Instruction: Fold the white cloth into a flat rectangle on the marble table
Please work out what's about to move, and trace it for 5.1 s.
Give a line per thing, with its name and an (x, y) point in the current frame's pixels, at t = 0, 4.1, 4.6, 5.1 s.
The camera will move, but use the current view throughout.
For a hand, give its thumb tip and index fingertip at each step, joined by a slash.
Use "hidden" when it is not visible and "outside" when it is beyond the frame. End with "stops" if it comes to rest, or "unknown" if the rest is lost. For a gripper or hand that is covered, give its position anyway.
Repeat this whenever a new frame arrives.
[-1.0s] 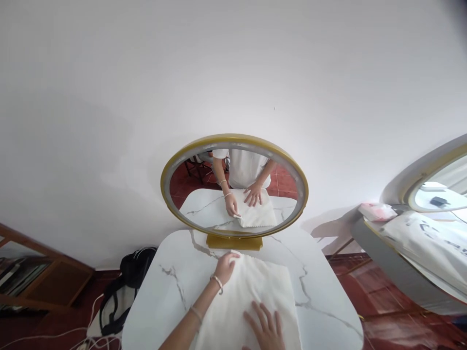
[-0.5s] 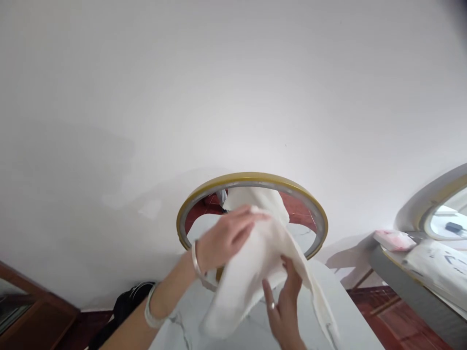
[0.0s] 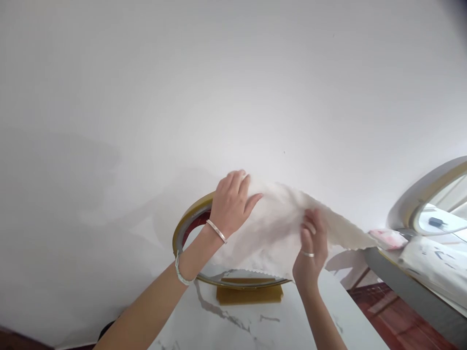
white cloth with scalloped edges: (277, 228) (265, 205) (262, 302) (257, 226)
left hand: (263, 197)/(253, 179) (243, 209)/(238, 191) (245, 291)/(243, 283) (240, 218)/(236, 212)
right hand: (307, 228)/(314, 209) (275, 210)/(265, 198) unknown

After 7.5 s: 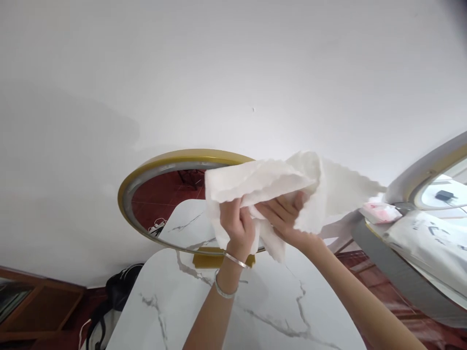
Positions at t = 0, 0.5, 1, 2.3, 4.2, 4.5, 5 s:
white cloth with scalloped edges: (281, 194) (269, 269) (259, 309) (253, 322) outside (305, 331) (293, 318)
left hand: (238, 207)/(247, 202) (261, 277)/(266, 261) unknown

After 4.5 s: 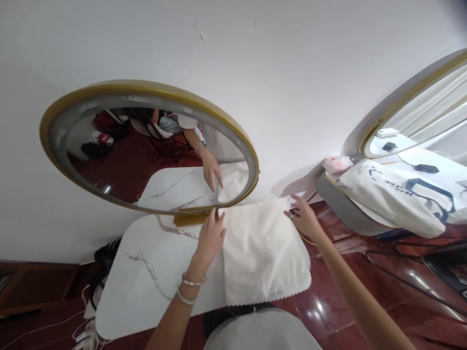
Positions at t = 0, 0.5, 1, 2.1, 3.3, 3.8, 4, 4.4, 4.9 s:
white cloth with scalloped edges: (263, 253) (259, 250) (257, 229) (263, 231) (264, 250) (258, 254) (267, 252) (248, 255) (212, 264)
left hand: (223, 227)/(225, 216) (242, 222)/(234, 212) unknown
right hand: (283, 211)/(287, 198) (248, 222)/(247, 210) (257, 199)/(257, 191) (273, 235)/(276, 220) (270, 250)/(271, 232) (266, 250)/(266, 233) (278, 251)/(279, 233) (262, 257)/(261, 240) (219, 276)/(217, 254)

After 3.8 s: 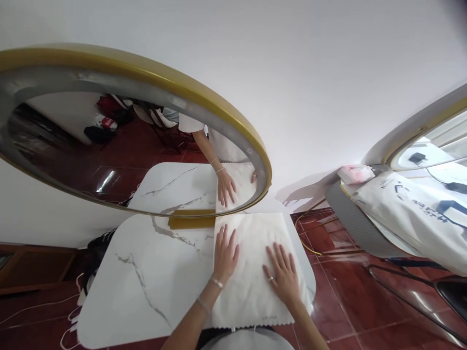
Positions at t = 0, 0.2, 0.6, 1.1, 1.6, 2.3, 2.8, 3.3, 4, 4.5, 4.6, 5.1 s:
white cloth with scalloped edges: (257, 270) (267, 268) (246, 270) (206, 276) (205, 275) (188, 273) (161, 280) (144, 279) (157, 253) (159, 247) (155, 247) (139, 283)
left hand: (239, 248)/(238, 232) (252, 237)/(250, 221) (231, 240)/(223, 224) (201, 243)/(204, 227) (228, 243)/(230, 226) (221, 247)/(226, 230) (194, 253)/(198, 233) (156, 250)/(155, 234) (154, 228)/(155, 217) (155, 235)/(150, 223) (151, 233)/(147, 221) (112, 314)/(100, 295)
right hand: (266, 265)/(268, 247) (279, 267)/(282, 249) (261, 273)/(262, 255) (212, 289)/(212, 265) (207, 307)/(209, 275) (187, 303)/(189, 275) (162, 310)/(161, 283) (162, 257)/(163, 239) (165, 221)/(170, 211) (160, 224)/(165, 212) (157, 222)/(163, 210) (123, 315)/(118, 292)

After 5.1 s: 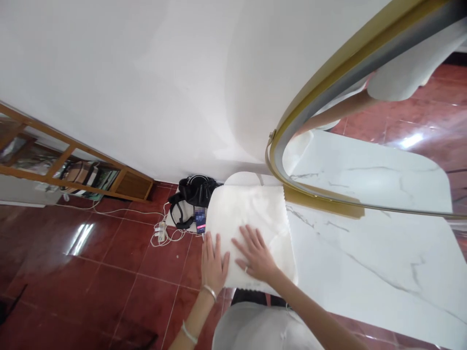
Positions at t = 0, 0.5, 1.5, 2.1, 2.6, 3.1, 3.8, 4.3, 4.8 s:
white cloth with scalloped edges: (250, 235) (282, 227) (305, 259) (275, 248) (296, 255) outside hidden (417, 155) outside
left hand: (226, 251)/(219, 234) (260, 234)/(257, 215) (278, 268)/(273, 246) (249, 261)/(249, 244) (271, 233)/(277, 220) unknown
right hand: (239, 258)/(234, 238) (275, 252)/(271, 235) (299, 291)/(295, 272) (275, 272)/(268, 256) (292, 292)/(284, 274) outside/(412, 280) unknown

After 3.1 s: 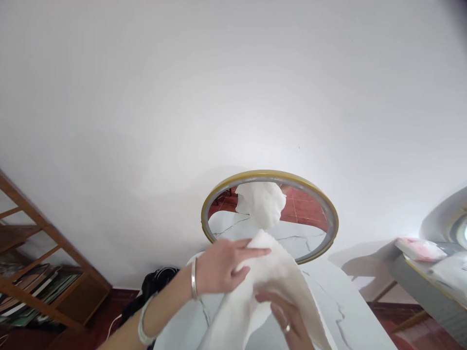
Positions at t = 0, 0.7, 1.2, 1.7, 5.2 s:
white cloth with scalloped edges: (266, 287) (267, 211) (245, 225) (242, 215) (251, 231)
left hand: (248, 269)/(271, 253) (262, 178)/(261, 169) (205, 210)/(204, 201) (224, 193)/(225, 180) unknown
right hand: (275, 301)/(262, 290) (274, 205)/(294, 191) (231, 211)/(222, 198) (247, 214)/(244, 200) (266, 235)/(270, 243)

